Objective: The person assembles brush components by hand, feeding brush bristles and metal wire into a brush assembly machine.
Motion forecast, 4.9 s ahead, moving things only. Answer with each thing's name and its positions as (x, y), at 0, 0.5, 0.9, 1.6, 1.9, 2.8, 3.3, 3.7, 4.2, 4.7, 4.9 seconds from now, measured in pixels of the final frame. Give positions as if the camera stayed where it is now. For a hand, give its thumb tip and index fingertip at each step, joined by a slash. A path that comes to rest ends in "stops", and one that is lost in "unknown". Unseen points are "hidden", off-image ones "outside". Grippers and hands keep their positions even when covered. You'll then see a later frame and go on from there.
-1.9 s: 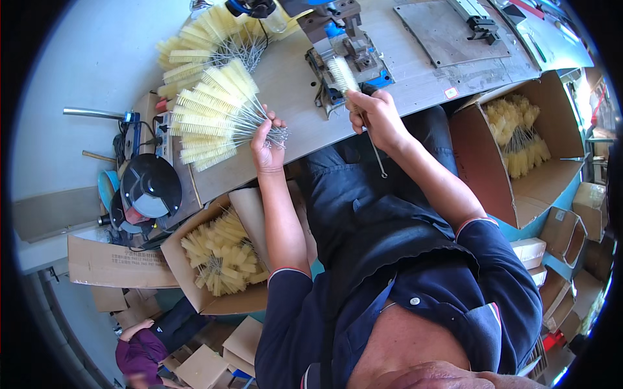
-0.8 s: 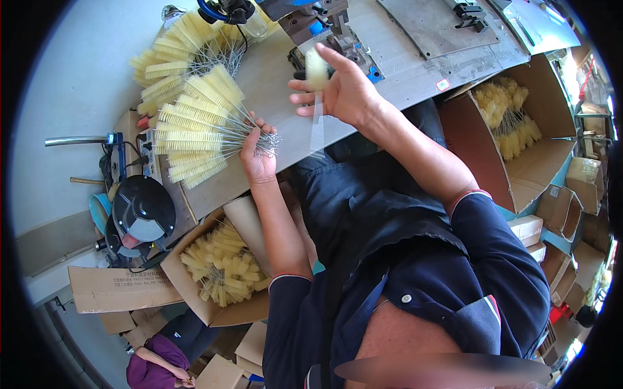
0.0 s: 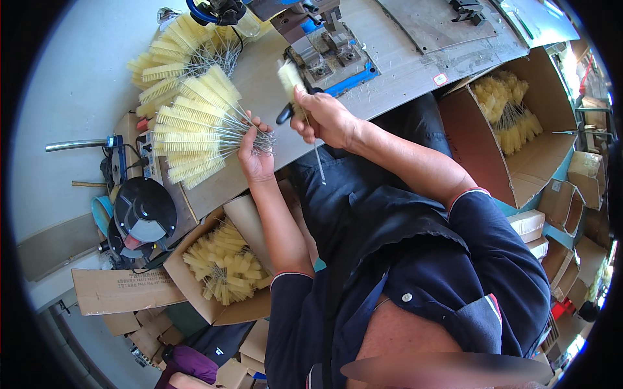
black-handled hand tool: (286, 114) (350, 77) (349, 71) (401, 30) (317, 65) (288, 107) (339, 72) (301, 75) (339, 85) (346, 68) (373, 56)
yellow wire bottle brush: (295, 91) (354, 59) (356, 55) (383, 20) (374, 32) stops
yellow wire bottle brush: hidden hidden hidden hidden hidden (292, 83) (323, 73) (321, 74) (343, 65) (349, 52) (364, 41)
right hand: (294, 89)/(293, 113) (366, 54)/(355, 73) (365, 50)/(356, 69) (383, 30)/(401, 46) (309, 81)/(307, 74) (291, 88)/(315, 118) (324, 63)/(327, 86) (325, 40)/(297, 64) (344, 68)/(353, 98) (351, 49)/(358, 72) (365, 45)/(377, 76)

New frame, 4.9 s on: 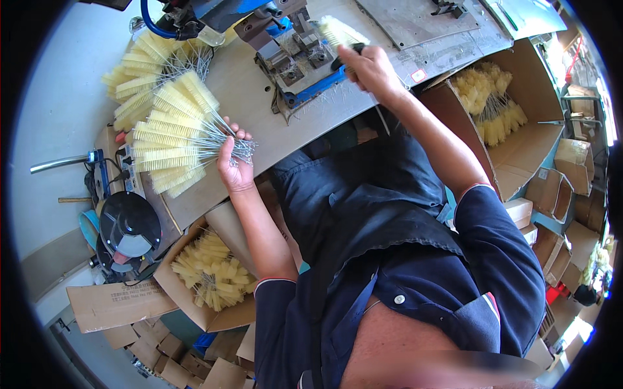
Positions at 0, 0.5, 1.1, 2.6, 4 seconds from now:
black-handled hand tool: (347, 55) (333, 47) (237, 61) (308, 90) (324, 68)
yellow wire bottle brush: hidden hidden (214, 60) (310, 69) (321, 55)
right hand: (338, 45)/(352, 76) (322, 68)/(322, 58) (227, 69)/(236, 81) (319, 63)/(335, 100) (319, 55)/(335, 81)

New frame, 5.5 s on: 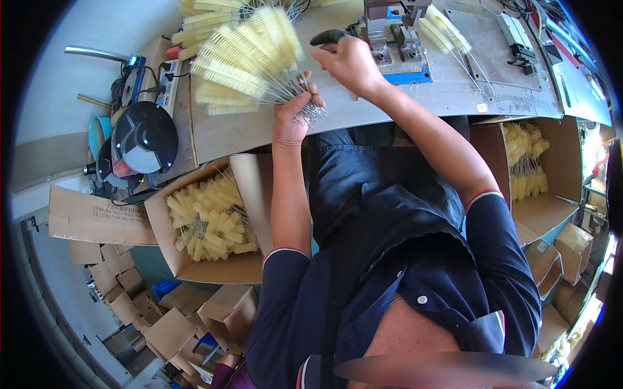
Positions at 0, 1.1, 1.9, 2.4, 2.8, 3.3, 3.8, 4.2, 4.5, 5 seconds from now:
black-handled hand tool: (328, 38) (377, 87) (393, 82) (402, 80) (422, 77) (421, 70) (426, 61) (468, 37) (378, 51) (307, 26)
yellow wire bottle brush: hidden (390, 57) (352, 58) (394, 60) (415, 60) (413, 56) (417, 50) (439, 34) stops
left hand: (307, 95)/(307, 74) (298, 94)/(301, 73) (296, 93)/(299, 73) (300, 93)/(301, 73) (299, 92)/(302, 73) (299, 98)/(301, 76) (300, 94)/(301, 73) (285, 88)/(297, 72) (303, 89)/(306, 72) (314, 90)/(312, 81)
right hand: (316, 52)/(329, 64) (394, 65)/(394, 94) (356, 47)/(345, 60) (386, 68)/(381, 100) (412, 74)/(417, 99) (423, 84)/(424, 87) (427, 79)/(428, 82) (448, 42)/(462, 54) (371, 61)/(386, 74) (287, 48)/(307, 55)

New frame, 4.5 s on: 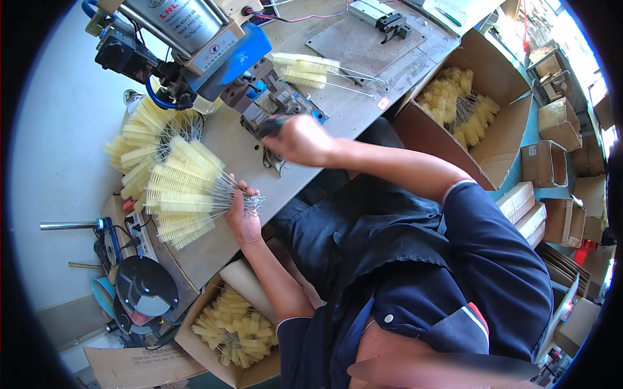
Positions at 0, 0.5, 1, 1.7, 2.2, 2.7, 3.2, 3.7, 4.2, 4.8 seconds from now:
black-handled hand tool: (270, 127) (209, 142) (241, 158) (271, 137) (253, 158) (301, 143) (300, 129) (302, 128) (332, 72) (228, 144)
yellow wire bottle brush: hidden (194, 152) (240, 136) (247, 115) (262, 136) (295, 119) (298, 109) (300, 107) (317, 67) (321, 69)
right hand: (269, 140)/(289, 140) (205, 169)/(223, 164) (241, 148)/(259, 170) (273, 112)/(269, 135) (255, 145)/(256, 155) (303, 123)/(308, 139) (302, 111)/(313, 123) (301, 115)/(311, 124) (322, 74)/(339, 87) (218, 162)/(235, 167)

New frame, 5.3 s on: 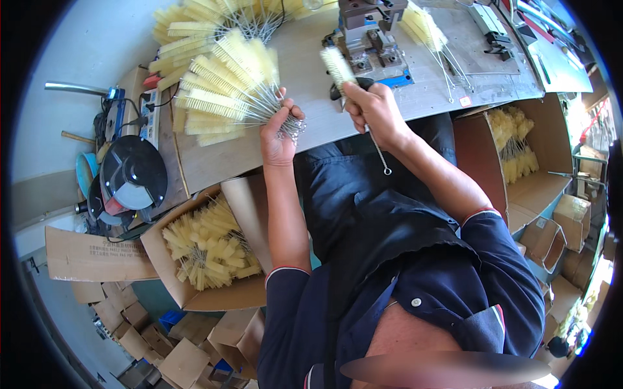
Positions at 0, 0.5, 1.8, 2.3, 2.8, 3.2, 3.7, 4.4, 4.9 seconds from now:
black-handled hand tool: (350, 87) (360, 67) (385, 74) (407, 56) (323, 48) (297, 50) (376, 75) (329, 70) (380, 77)
yellow wire bottle brush: (342, 74) (344, 42) (396, 54) (407, 40) (423, 57) stops
yellow wire bottle brush: hidden hidden hidden hidden hidden (294, 34) (360, 63) (347, 60) (391, 59)
left hand: (285, 110)/(283, 90) (283, 110)/(281, 90) (281, 110)/(280, 90) (269, 108)/(274, 93) (288, 116)/(287, 97) (282, 116)/(282, 103) (277, 114)/(275, 102) stops
right hand: (344, 85)/(354, 109) (374, 56)/(359, 75) (393, 56)/(399, 80) (408, 47)/(416, 74) (308, 62)/(313, 68) (294, 49)/(305, 75) (361, 68)/(366, 89) (339, 58)/(336, 68) (391, 64)/(391, 86)

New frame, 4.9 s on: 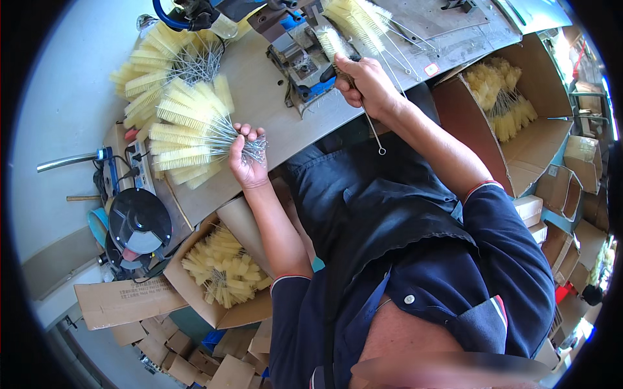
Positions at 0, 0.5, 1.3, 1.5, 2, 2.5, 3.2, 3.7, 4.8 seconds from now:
black-handled hand tool: (329, 73) (331, 67) (320, 56) (246, 73) (275, 38) (324, 67) (287, 64) (255, 91) (334, 61)
yellow wire bottle brush: (335, 51) (334, 45) (366, 41) stops
yellow wire bottle brush: hidden hidden hidden (226, 86) (260, 35) (309, 69) (279, 46) (272, 74) (335, 43)
left hand: (241, 138)/(237, 126) (239, 137)/(236, 126) (242, 130)/(243, 115) (264, 125)/(257, 114) (248, 131)/(245, 116) (245, 133)/(242, 118) stops
right hand: (337, 56)/(343, 79) (333, 51)/(344, 71) (313, 66)/(314, 67) (234, 101)/(255, 100) (250, 50)/(246, 64) (310, 61)/(312, 80) (295, 34)/(278, 57) (272, 77)/(264, 89) (340, 42)/(347, 59)

